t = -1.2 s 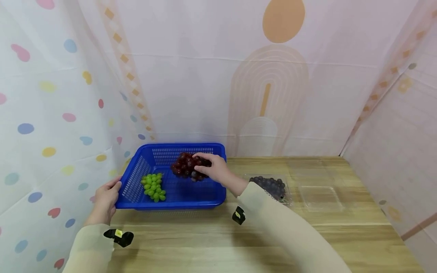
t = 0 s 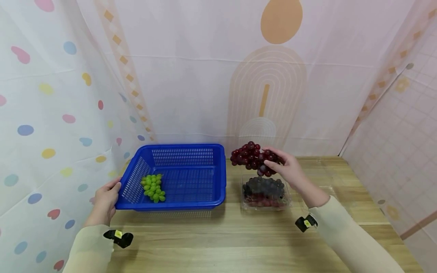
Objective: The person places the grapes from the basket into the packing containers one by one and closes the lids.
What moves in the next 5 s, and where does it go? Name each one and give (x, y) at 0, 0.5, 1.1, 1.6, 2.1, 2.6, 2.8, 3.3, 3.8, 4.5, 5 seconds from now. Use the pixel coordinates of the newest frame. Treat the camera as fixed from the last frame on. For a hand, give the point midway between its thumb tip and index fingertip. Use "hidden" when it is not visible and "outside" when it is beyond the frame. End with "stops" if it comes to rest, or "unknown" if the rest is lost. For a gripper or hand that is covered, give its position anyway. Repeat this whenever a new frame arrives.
bunch of red grapes: (255, 159) (286, 164) (323, 171) (330, 181) (326, 183) (324, 184) (324, 185) (325, 185) (324, 185) (320, 189) (318, 191)
right hand: (252, 154) (285, 160) (326, 169) (330, 177) (322, 177) (322, 178) (322, 178) (323, 178) (321, 179) (318, 183) (316, 188)

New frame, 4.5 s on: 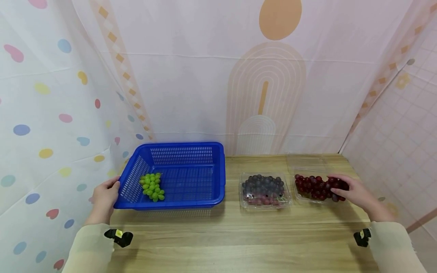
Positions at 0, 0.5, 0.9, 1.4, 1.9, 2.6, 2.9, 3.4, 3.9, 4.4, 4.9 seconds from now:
right hand: (318, 181) (316, 186) (317, 188) (321, 187) (326, 187) (322, 187) (322, 187) (323, 187) (315, 187) (315, 188) (309, 185)

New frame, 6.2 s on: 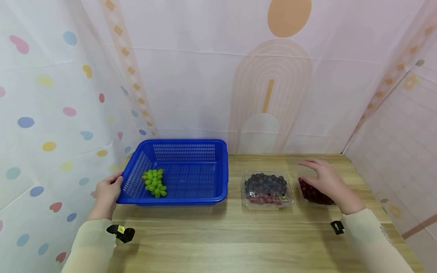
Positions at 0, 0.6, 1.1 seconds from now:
right hand: (288, 169) (225, 157) (191, 158)

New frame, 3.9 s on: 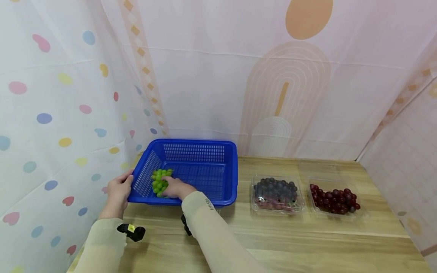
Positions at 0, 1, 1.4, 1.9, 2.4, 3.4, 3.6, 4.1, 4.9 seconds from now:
right hand: (151, 187) (155, 181) (151, 187) (149, 189) (148, 188) (157, 179) (152, 178) (147, 185) (162, 178)

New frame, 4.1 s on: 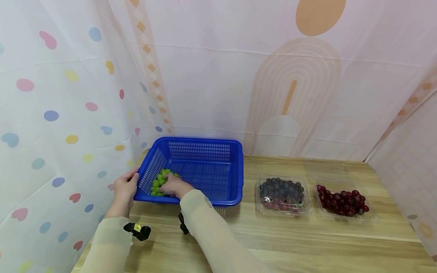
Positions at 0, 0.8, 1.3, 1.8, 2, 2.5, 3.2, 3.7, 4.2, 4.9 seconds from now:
bunch of green grapes: (162, 183) (165, 182) (167, 185) (167, 189) (167, 189) (174, 187) (189, 175) (202, 172) (231, 164) (298, 169)
right hand: (152, 183) (167, 177) (164, 178) (161, 187) (161, 188) (164, 182) (180, 169) (194, 166) (225, 158) (292, 163)

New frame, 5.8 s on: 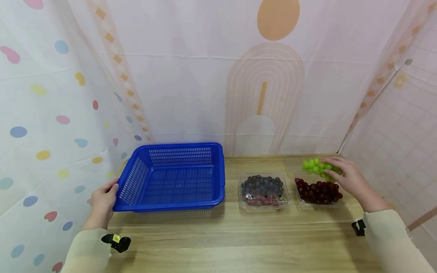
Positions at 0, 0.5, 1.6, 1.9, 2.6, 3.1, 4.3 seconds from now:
bunch of green grapes: (320, 168) (316, 172) (312, 179) (312, 179) (311, 179) (311, 179) (318, 181)
left hand: (109, 181) (108, 181) (108, 168) (136, 160) (241, 185) (287, 199) (297, 206)
right hand: (310, 165) (307, 170) (303, 176) (303, 176) (303, 176) (303, 175) (309, 178)

